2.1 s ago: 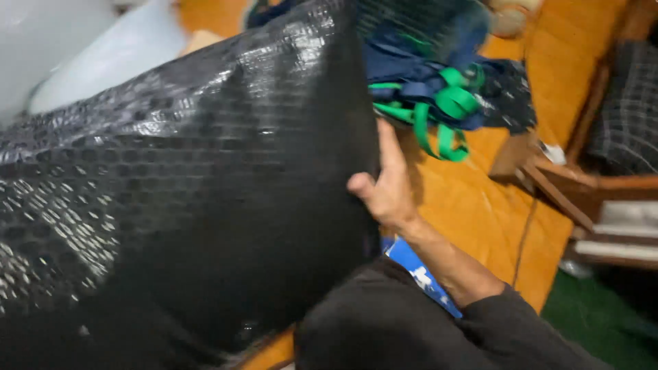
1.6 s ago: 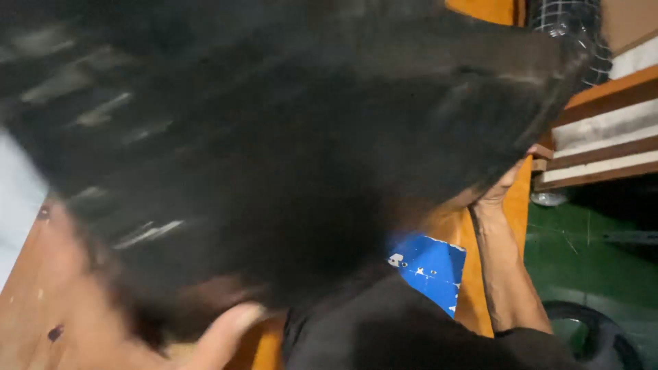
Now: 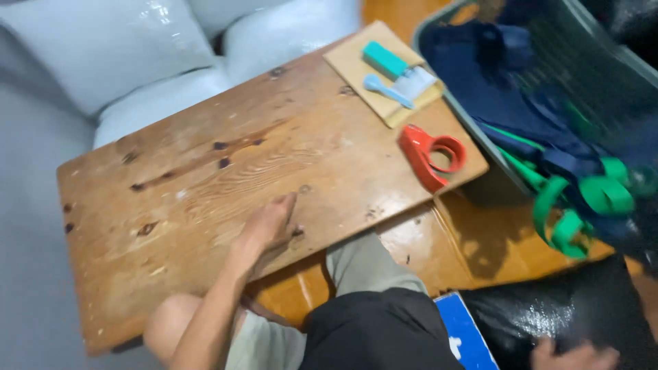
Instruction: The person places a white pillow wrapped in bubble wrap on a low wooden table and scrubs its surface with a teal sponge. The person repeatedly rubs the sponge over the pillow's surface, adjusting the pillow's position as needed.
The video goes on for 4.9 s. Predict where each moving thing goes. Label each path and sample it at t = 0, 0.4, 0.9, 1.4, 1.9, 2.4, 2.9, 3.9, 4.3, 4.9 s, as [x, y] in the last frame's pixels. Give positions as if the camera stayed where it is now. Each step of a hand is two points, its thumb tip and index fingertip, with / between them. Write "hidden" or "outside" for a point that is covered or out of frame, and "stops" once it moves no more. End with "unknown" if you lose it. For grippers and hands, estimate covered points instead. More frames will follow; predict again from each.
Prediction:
white plastic-wrapped pillow: [113, 43] [113, 43] [113, 43] [124, 56] [120, 69] [75, 74] [152, 166] [194, 198] [192, 192] [212, 190]
left hand: [300, 227]/[294, 200] [226, 191]/[207, 164] [203, 177]/[186, 160] [196, 171]/[182, 156] [195, 172]/[182, 157] [181, 170]/[166, 158] [4, 251]/[56, 232] [119, 273]/[79, 260] [189, 184]/[130, 134] [222, 195]/[182, 146]

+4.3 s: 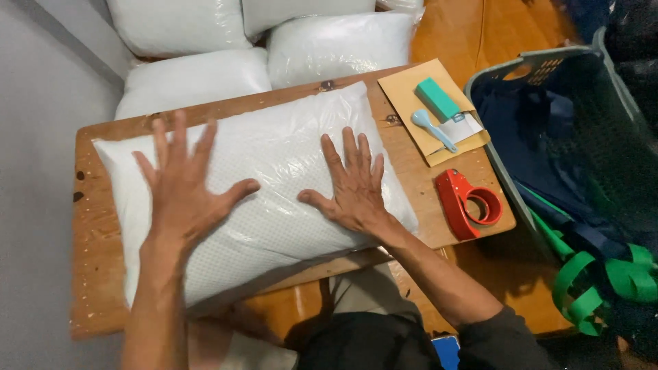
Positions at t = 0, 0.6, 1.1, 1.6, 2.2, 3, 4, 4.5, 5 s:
white plastic-wrapped pillow: [257, 195] [262, 192] [240, 202] [241, 208] [244, 204] [247, 202] [230, 199] [239, 192] [250, 186]
teal scrubbing sponge brush: [437, 100] [436, 94] [246, 89] [336, 87] [240, 157] [294, 126] [339, 121] [356, 139] [380, 124]
left hand: [255, 185]/[203, 122] [277, 201]/[247, 144] [293, 221]/[247, 162] [292, 232]/[246, 174] [288, 229]/[222, 172] [286, 220]/[220, 158] [281, 236]/[212, 158] [288, 236]/[221, 163] [278, 210]/[212, 145]
right hand: [301, 193]/[326, 134] [442, 109]/[446, 106] [256, 104]/[258, 93] [360, 100]/[353, 98] [274, 173]/[257, 157] [306, 151]/[304, 128] [339, 147]/[345, 122] [354, 161]/[361, 144] [385, 134]/[383, 133]

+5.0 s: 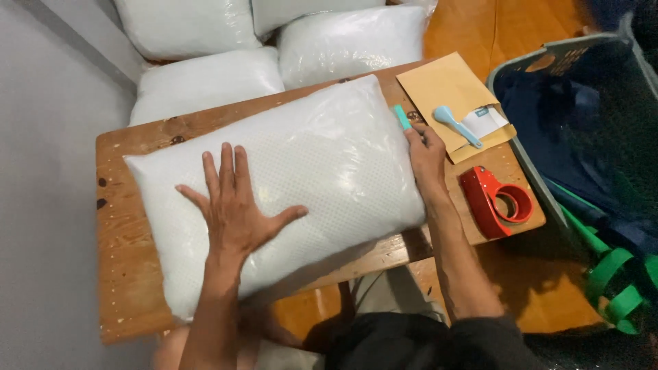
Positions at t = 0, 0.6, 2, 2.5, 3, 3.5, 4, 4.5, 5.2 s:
teal scrubbing sponge brush: [403, 121] [274, 194] [419, 153] [293, 229] [421, 167] [306, 231] [420, 181] [434, 205] [274, 253]
left hand: [305, 213]/[237, 149] [292, 235]/[226, 153] [295, 211]/[232, 155] [277, 207]/[230, 153] [301, 219]/[233, 154] [275, 211]/[260, 169] [301, 222]/[264, 167] [293, 219]/[256, 167] [273, 207]/[253, 164]
right hand: [409, 131]/[406, 130] [300, 207]/[290, 192] [422, 169]/[425, 153] [302, 254]/[295, 237] [422, 181]/[428, 169] [317, 255]/[326, 225] [411, 200]/[430, 180] [440, 226]/[439, 195] [280, 276]/[294, 254]

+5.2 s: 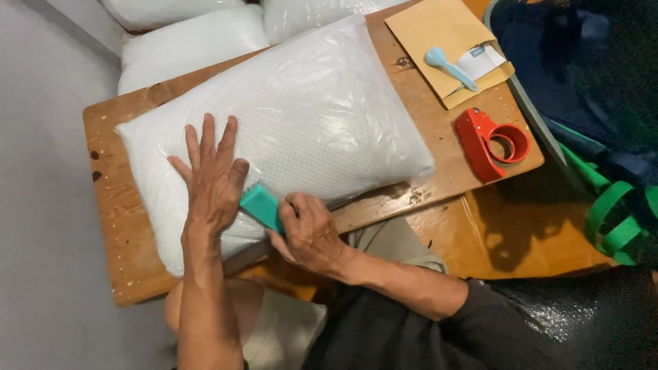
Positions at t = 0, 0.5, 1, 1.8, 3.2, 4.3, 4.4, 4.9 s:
white plastic-wrapped pillow: [276, 144] [271, 148] [269, 146] [273, 143] [278, 150] [256, 134] [252, 137] [252, 142]
teal scrubbing sponge brush: [264, 208] [402, 172] [411, 162] [462, 107] [381, 59] [340, 96] [302, 199] [377, 71]
left hand: [256, 159]/[234, 119] [284, 172]/[236, 114] [280, 184]/[233, 118] [255, 151]/[209, 103] [274, 154]/[220, 117] [255, 144]/[206, 115] [256, 145]/[205, 116] [191, 166]/[146, 151]
right hand: [272, 230]/[283, 208] [385, 185]/[426, 166] [402, 181]/[424, 163] [452, 128]/[468, 101] [395, 78]/[375, 48] [345, 129]/[346, 93] [321, 203]/[308, 177] [369, 99]/[384, 70]

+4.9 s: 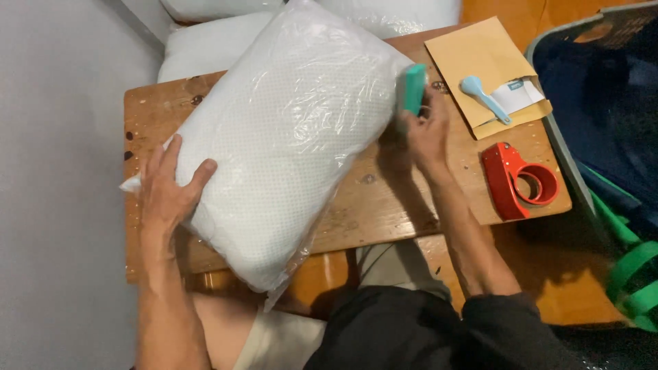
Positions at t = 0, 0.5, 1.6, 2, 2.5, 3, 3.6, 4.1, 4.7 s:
white plastic-wrapped pillow: [280, 144] [284, 145] [280, 152] [293, 147] [280, 148] [288, 152] [282, 156] [287, 153] [287, 151]
teal scrubbing sponge brush: [412, 90] [301, 257] [377, 149] [293, 206] [403, 153] [356, 150] [441, 140] [275, 143] [415, 121]
left hand: [219, 160]/[178, 139] [216, 169]/[182, 152] [265, 178]/[243, 143] [251, 182]/[231, 144] [226, 168]/[199, 124] [240, 159]/[215, 124] [251, 173]/[206, 135] [281, 224]/[208, 144] [286, 225]/[210, 140]
right hand: [401, 118]/[420, 91] [318, 271]/[303, 245] [360, 174]/[386, 143] [307, 219]/[310, 204] [388, 173]/[418, 135] [349, 178]/[344, 148] [428, 160]/[446, 123] [286, 179]/[265, 139] [412, 137]/[419, 114]

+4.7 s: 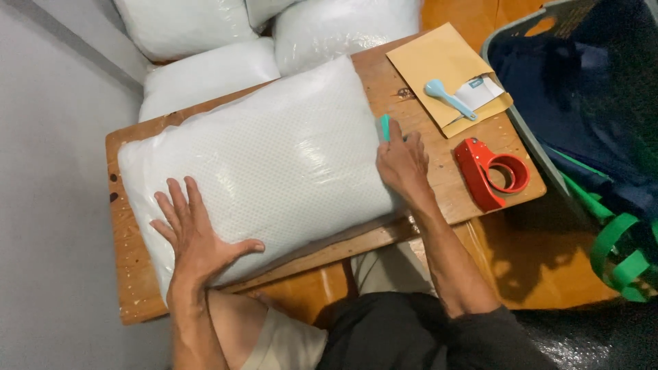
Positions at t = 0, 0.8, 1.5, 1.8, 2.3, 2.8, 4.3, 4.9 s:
white plastic-wrapped pillow: [262, 175] [266, 177] [250, 175] [251, 177] [244, 180] [246, 179] [248, 187] [252, 182]
teal scrubbing sponge brush: [385, 131] [206, 154] [372, 100] [224, 98] [341, 64] [334, 42] [337, 63] [346, 72]
left hand: [270, 247]/[187, 174] [240, 199]/[173, 154] [240, 171]/[179, 141] [243, 178]/[177, 146] [242, 170]/[179, 153] [251, 172]/[165, 127] [250, 180]/[184, 154] [248, 176]/[184, 152]
right hand: [383, 146]/[388, 123] [230, 183]/[197, 148] [371, 109]/[376, 95] [246, 125]/[228, 90] [342, 85]/[341, 66] [333, 58]/[340, 30] [356, 65]/[349, 71] [356, 94]/[343, 65]

